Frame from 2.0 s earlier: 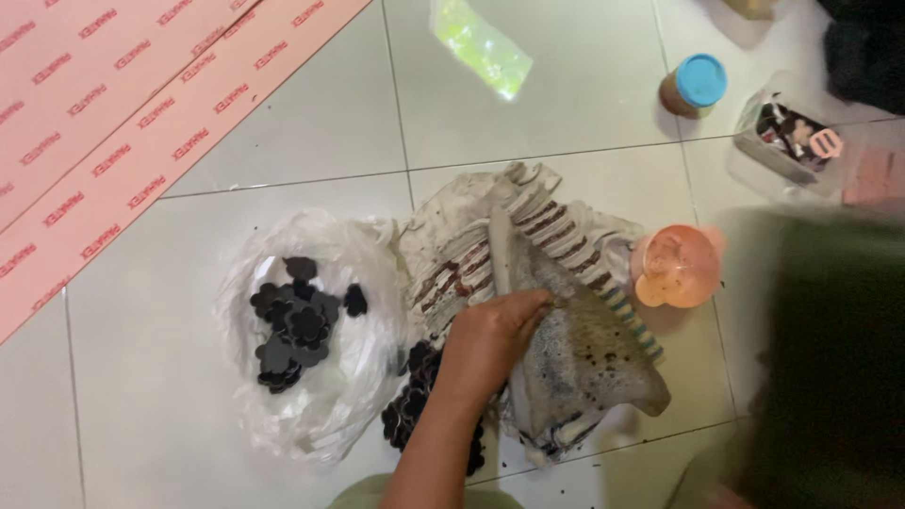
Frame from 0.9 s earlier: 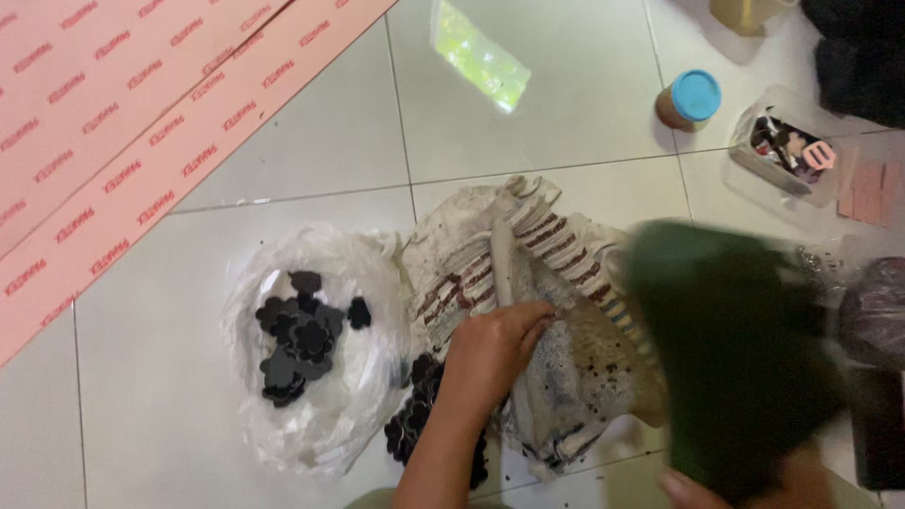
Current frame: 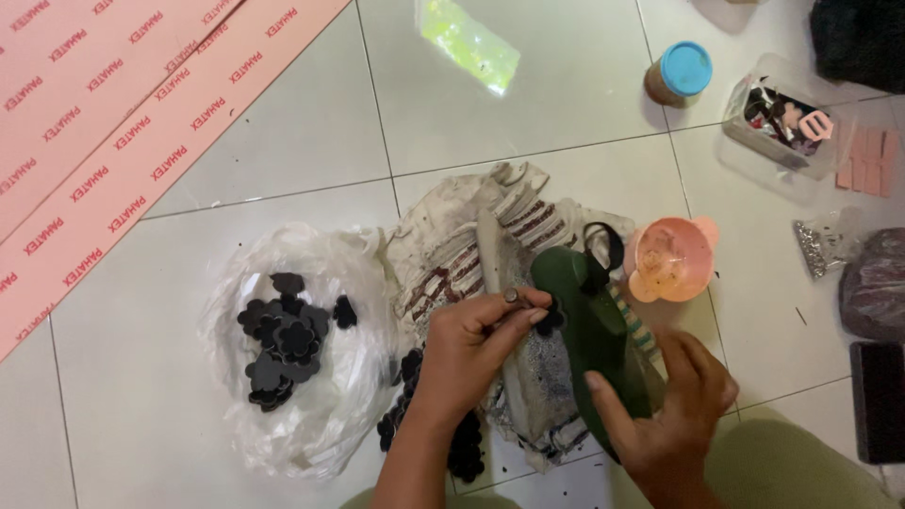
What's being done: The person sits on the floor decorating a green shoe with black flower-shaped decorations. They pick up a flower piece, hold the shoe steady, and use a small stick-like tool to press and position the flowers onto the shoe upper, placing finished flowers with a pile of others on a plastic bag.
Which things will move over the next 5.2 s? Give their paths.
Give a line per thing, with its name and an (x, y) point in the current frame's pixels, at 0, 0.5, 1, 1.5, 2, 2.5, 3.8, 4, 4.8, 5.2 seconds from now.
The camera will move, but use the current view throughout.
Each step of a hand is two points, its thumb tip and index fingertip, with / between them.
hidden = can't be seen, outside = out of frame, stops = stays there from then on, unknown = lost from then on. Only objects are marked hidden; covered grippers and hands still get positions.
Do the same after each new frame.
green shoe last with black loop: (594, 339) (563, 334) (563, 334) (563, 334) (563, 334) (563, 334) (594, 319) (596, 317) (617, 309) (616, 317)
thin metal punch: (515, 298) (501, 308) (476, 295) (383, 278) (520, 350) hidden (506, 294) (509, 296) (521, 297) (558, 314)
black flower cutout: (547, 320) (524, 317) (503, 317) (484, 332) hidden hidden hidden hidden hidden hidden
black flower cutout: (344, 311) (344, 311) (344, 311) (344, 311) (336, 312) hidden (540, 321) (540, 321) (545, 319) hidden
left hand: (533, 315)/(539, 301) (510, 316)/(512, 304) (484, 308)/(493, 298) (405, 271)/(398, 267) (524, 343)/(511, 339) (427, 295)/(410, 282) (516, 299)/(517, 292) (524, 304)/(524, 300) (537, 312)/(535, 302) (558, 326)/(555, 309)
right hand: (597, 379)/(662, 333) (534, 325)/(554, 287) (519, 329)/(537, 293) (503, 339)/(512, 300) (329, 327)/(321, 303) (405, 349)/(398, 329) (575, 361)/(655, 309) (584, 363)/(636, 309) (601, 351)/(651, 311) (593, 382)/(653, 314)

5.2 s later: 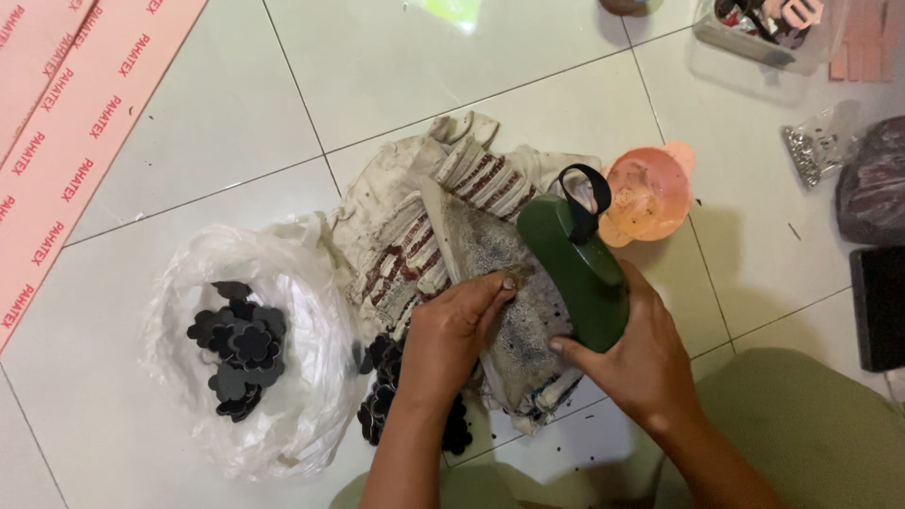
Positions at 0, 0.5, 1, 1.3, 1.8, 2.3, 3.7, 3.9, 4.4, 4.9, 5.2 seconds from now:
green shoe last with black loop: (575, 274) (825, 476) (712, 324) (622, 343) (799, 433) (570, 275) (578, 281) stops
thin metal punch: (509, 283) (516, 286) (514, 287) (515, 285) (515, 289) (513, 292) (329, 336) (367, 345) (481, 372) (360, 358) (329, 305)
black flower cutout: hidden hidden hidden hidden hidden hidden hidden hidden hidden (357, 324) (532, 361)
left hand: (510, 296)/(506, 277) (507, 302)/(504, 283) (507, 306)/(507, 288) (508, 303)/(501, 298) (509, 303)/(507, 291) (505, 308)/(506, 289) (367, 302)/(350, 294) (485, 455)/(510, 425) (473, 388)/(455, 369) (376, 351)/(360, 342) (347, 316)/(381, 322)
right hand: (562, 345)/(619, 263) (714, 385)/(880, 286) (631, 390)/(715, 289) (595, 404)/(637, 326) (606, 398)/(690, 299) (547, 340)/(603, 269) (473, 343)/(474, 297) (392, 367)/(383, 341) (220, 375)/(211, 340) (335, 347)/(341, 321) (547, 396)/(548, 373)

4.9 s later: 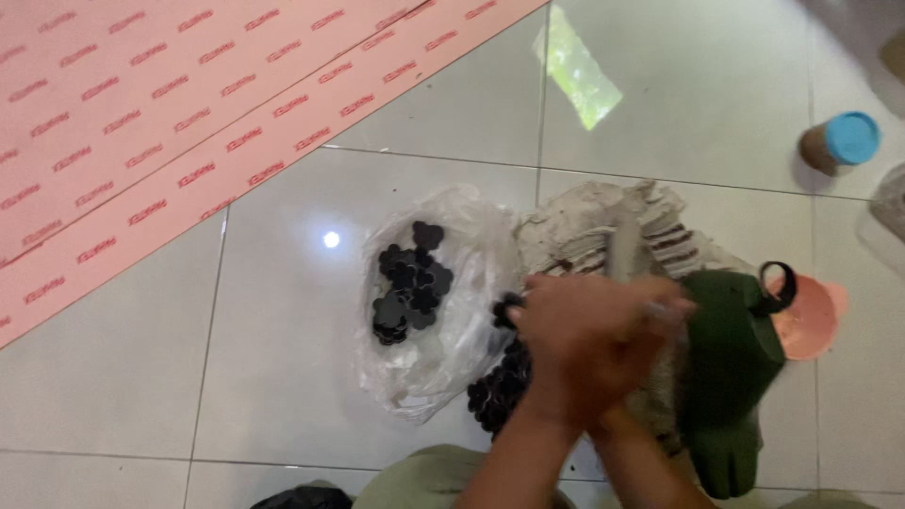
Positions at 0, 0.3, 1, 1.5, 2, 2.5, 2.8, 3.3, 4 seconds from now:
thin metal punch: (659, 311) (610, 269) (688, 444) (655, 423) (632, 407) (725, 294) (671, 316) (606, 324) (630, 312)
black flower cutout: (506, 310) (662, 408) (690, 457) (660, 450) (647, 425) (652, 343) (655, 294) stops
black flower cutout: hidden hidden hidden hidden hidden (708, 442) (699, 439) (677, 360) (660, 343)
left hand: (681, 310)/(668, 299) (629, 281)/(633, 300) (712, 459)/(717, 459) (677, 442)/(677, 429) (655, 418)/(652, 407) (710, 304)/(721, 289) (671, 310)/(666, 300) (606, 316)/(598, 294) (639, 319)/(631, 304)
right hand: (520, 314)/(527, 297) (696, 437)/(703, 417) (790, 506)/(795, 488) (767, 493)/(766, 467) (759, 492)/(769, 478) (749, 462)/(754, 453) (742, 460)/(739, 444) (711, 371)/(707, 358) (745, 411)/(776, 384)

